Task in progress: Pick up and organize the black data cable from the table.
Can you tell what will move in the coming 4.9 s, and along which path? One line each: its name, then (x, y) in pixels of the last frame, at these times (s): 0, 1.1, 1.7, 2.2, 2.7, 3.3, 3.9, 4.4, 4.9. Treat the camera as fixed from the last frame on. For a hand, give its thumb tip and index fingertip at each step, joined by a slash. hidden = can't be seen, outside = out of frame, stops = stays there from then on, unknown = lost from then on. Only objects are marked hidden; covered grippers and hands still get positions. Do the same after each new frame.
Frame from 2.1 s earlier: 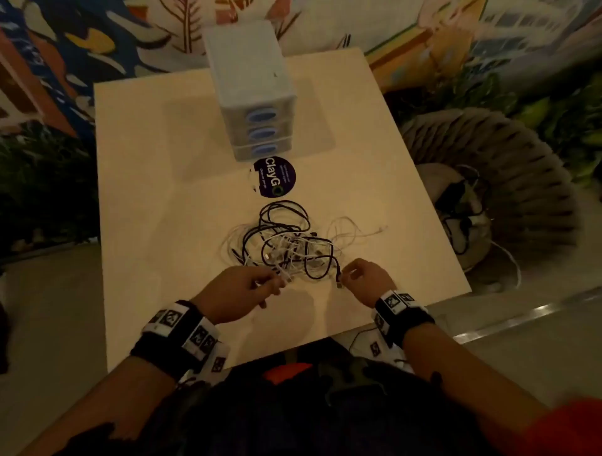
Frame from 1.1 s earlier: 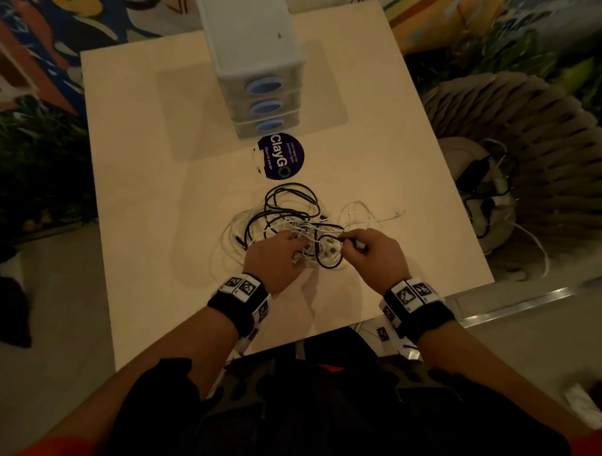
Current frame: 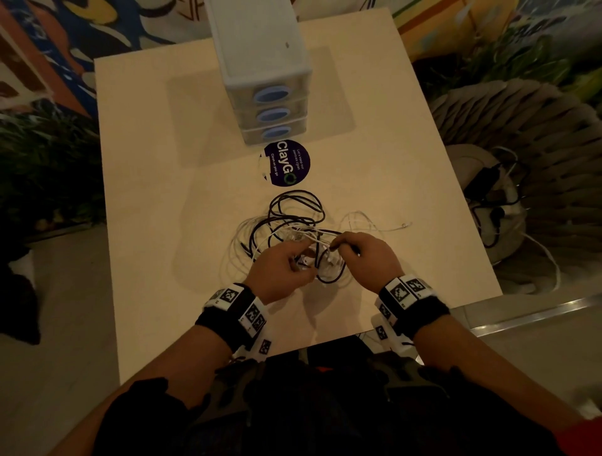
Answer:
black cable with yellow USB plug: (323, 244) (318, 252) (319, 255) (324, 254) (324, 259) (319, 254) (323, 248) (329, 241) (332, 233)
left hand: (315, 268)/(313, 237) (316, 254)/(319, 246) (329, 263)/(327, 254) (312, 272)/(317, 258) (311, 270)/(311, 269) (296, 260)/(301, 245) (304, 256)/(306, 248) (314, 255)/(314, 237) (310, 247)/(311, 241)
right hand: (343, 243)/(332, 246) (328, 263)/(318, 241) (329, 256)/(333, 258) (341, 254)/(338, 266) (337, 260)/(325, 265) (325, 259)/(331, 255) (318, 247)/(323, 253) (329, 247)/(330, 246) (325, 243)/(334, 238)

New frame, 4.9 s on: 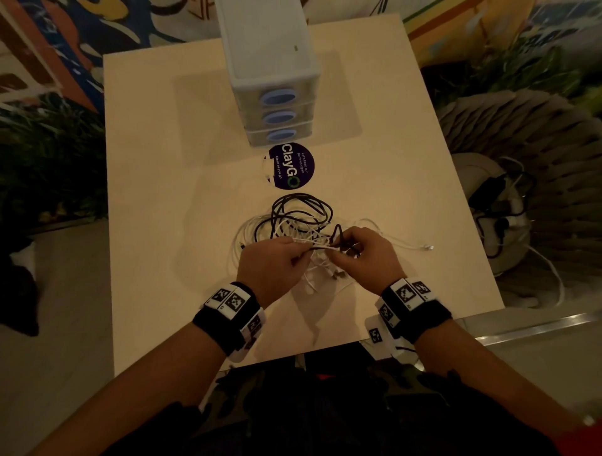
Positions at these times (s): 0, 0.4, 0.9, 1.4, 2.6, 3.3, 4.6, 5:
black cable with greenish USB plug: (298, 210) (298, 210) (298, 210) (297, 213) (297, 211) (288, 206) (293, 197) (298, 199)
black cable with yellow USB plug: (334, 240) (336, 238) (324, 251) (322, 253) (301, 256) (313, 252) stops
tangle of white cables: (312, 250) (304, 253) (303, 252) (301, 254) (296, 250) (297, 252) (302, 254) (301, 256)
left hand: (311, 253)/(312, 246) (286, 239)/(284, 245) (303, 251)/(310, 239) (268, 235)/(278, 226) (277, 236)/(286, 242) (289, 215)/(301, 208) (279, 219)/(259, 183) (278, 235)/(278, 249)
right hand: (326, 249)/(335, 245) (354, 232)/(353, 243) (312, 250)/(314, 251) (337, 235)/(327, 247) (303, 263)/(301, 263) (291, 224)/(292, 201) (323, 196)/(316, 210) (320, 207)/(324, 208)

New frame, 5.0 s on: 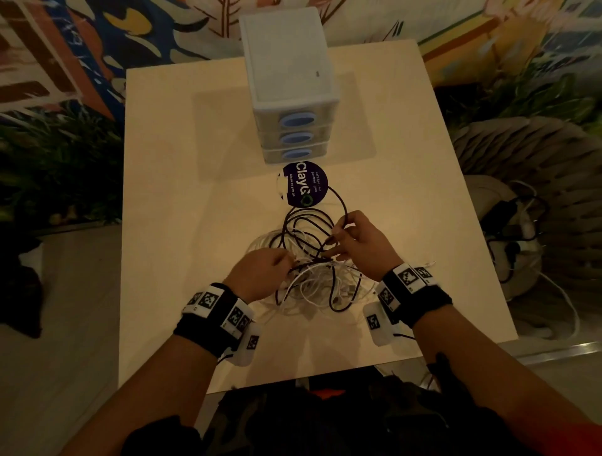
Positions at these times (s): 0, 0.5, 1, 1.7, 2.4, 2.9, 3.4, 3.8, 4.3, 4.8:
black cable with greenish USB plug: (312, 219) (310, 219) (315, 217) (314, 218) (311, 218) (306, 227) (298, 234) (282, 228) (286, 227) (259, 231)
left hand: (290, 254)/(290, 268) (314, 262)/(311, 262) (314, 270)/(299, 256) (308, 256)/(303, 254) (300, 253)/(302, 228) (308, 252)/(306, 237) (256, 264)/(258, 274) (255, 236)/(242, 226) (300, 245)/(301, 250) (259, 221)/(278, 225)
right hand: (335, 229)/(338, 229) (314, 248)/(327, 239) (333, 237)/(345, 233) (333, 238)/(343, 231) (314, 227)/(332, 202) (312, 243)/(319, 199) (331, 241)/(319, 226) (303, 235)/(303, 231) (295, 230)/(297, 217) (297, 242)/(292, 236)

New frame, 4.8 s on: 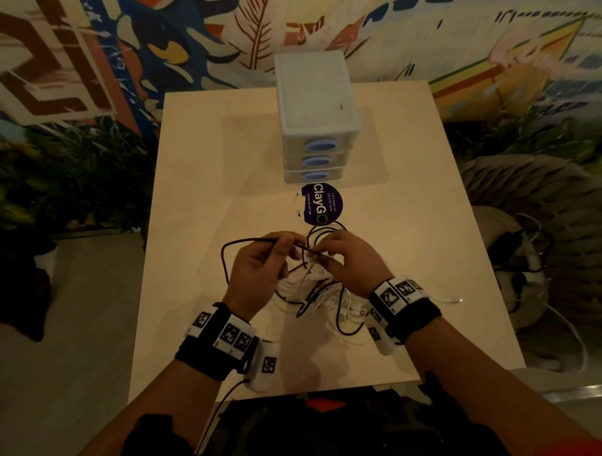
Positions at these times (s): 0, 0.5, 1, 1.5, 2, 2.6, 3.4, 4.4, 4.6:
black cable with greenish USB plug: (282, 243) (299, 229) (312, 232) (306, 225) (282, 236) (290, 239) (304, 227) (328, 222) (328, 229)
left hand: (286, 232)/(302, 237) (323, 258)/(323, 248) (318, 255)/(315, 232) (329, 262)/(331, 262) (262, 222)/(276, 232) (285, 255)/(254, 208) (280, 221)/(294, 224) (284, 269)/(261, 262) (289, 301)/(263, 273)
right hand: (315, 256)/(310, 250) (331, 239)/(325, 243) (356, 227)/(346, 221) (343, 219)/(340, 207) (331, 242)/(325, 244) (319, 219)/(308, 249) (318, 254)/(306, 232) (391, 202)/(362, 220) (394, 200)/(364, 218)

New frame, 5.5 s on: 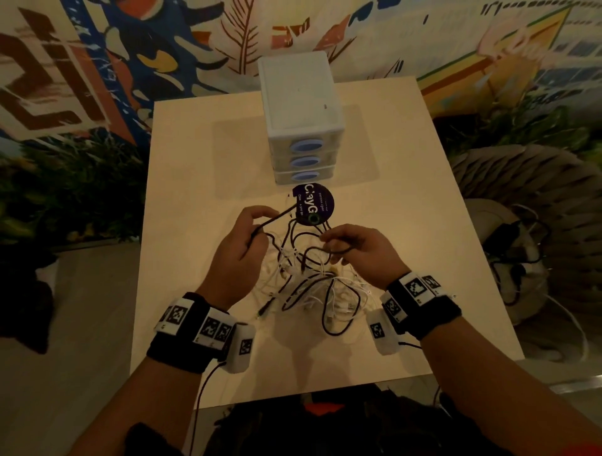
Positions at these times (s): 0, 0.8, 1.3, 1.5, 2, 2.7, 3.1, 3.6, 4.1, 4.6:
black cable with greenish USB plug: (296, 224) (292, 236) (285, 206) (302, 205) (305, 213) (314, 230) (334, 239) (335, 255) (326, 294) (336, 290)
left hand: (258, 231)/(274, 215) (284, 245)/(302, 220) (296, 255)/(297, 241) (294, 257)/(302, 240) (287, 227)/(294, 222) (279, 232)/(288, 229) (327, 256)/(328, 223) (318, 249)/(308, 255) (331, 303)/(314, 298) (330, 283)/(313, 297)
right hand: (333, 242)/(323, 240) (288, 259)/(280, 249) (298, 226)/(298, 233) (309, 217)/(308, 227) (297, 252)/(297, 236) (333, 211)/(329, 235) (352, 209)/(358, 248) (375, 241)/(388, 285) (329, 333)/(326, 307) (360, 304)/(345, 291)

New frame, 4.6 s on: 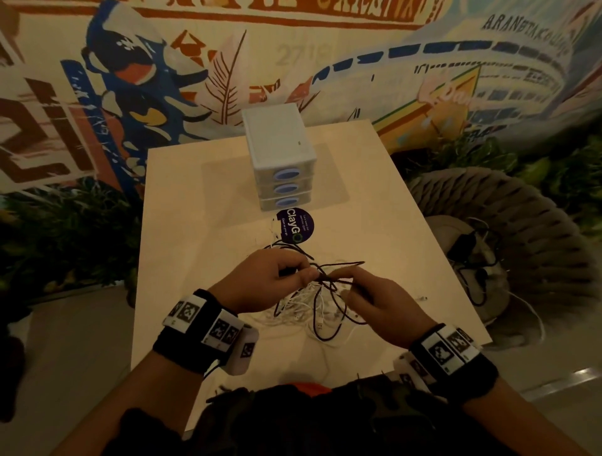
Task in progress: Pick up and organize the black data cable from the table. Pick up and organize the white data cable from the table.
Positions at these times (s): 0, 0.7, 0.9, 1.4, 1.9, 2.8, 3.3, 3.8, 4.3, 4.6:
black cable with greenish USB plug: (322, 278) (340, 287) (333, 293) (314, 260) (311, 311) (265, 338) (272, 340) (282, 347) (289, 347) (290, 345)
black cable with yellow USB plug: (312, 299) (312, 299) (312, 299) (312, 299) (312, 299) (312, 299) (301, 277) (296, 273) (299, 270) (304, 264)
tangle of white cables: (306, 305) (306, 305) (306, 305) (306, 305) (306, 305) (306, 305) (306, 305) (310, 296) (316, 304) (319, 299)
left hand: (316, 272)/(303, 285) (344, 264)/(337, 288) (332, 253)/(329, 286) (275, 230)/(298, 252) (216, 223)/(257, 232) (261, 251)/(272, 293) (275, 271)/(278, 313) (302, 295)/(311, 314) (316, 295)/(318, 282) (315, 281)/(320, 281)
right hand: (342, 288)/(329, 280) (345, 261)/(335, 277) (327, 271)/(315, 281) (336, 271)/(330, 280) (397, 364)/(405, 379) (314, 385)/(307, 371) (310, 300)/(318, 307) (329, 294)/(338, 307) (343, 275)/(350, 288) (356, 257)/(349, 272)

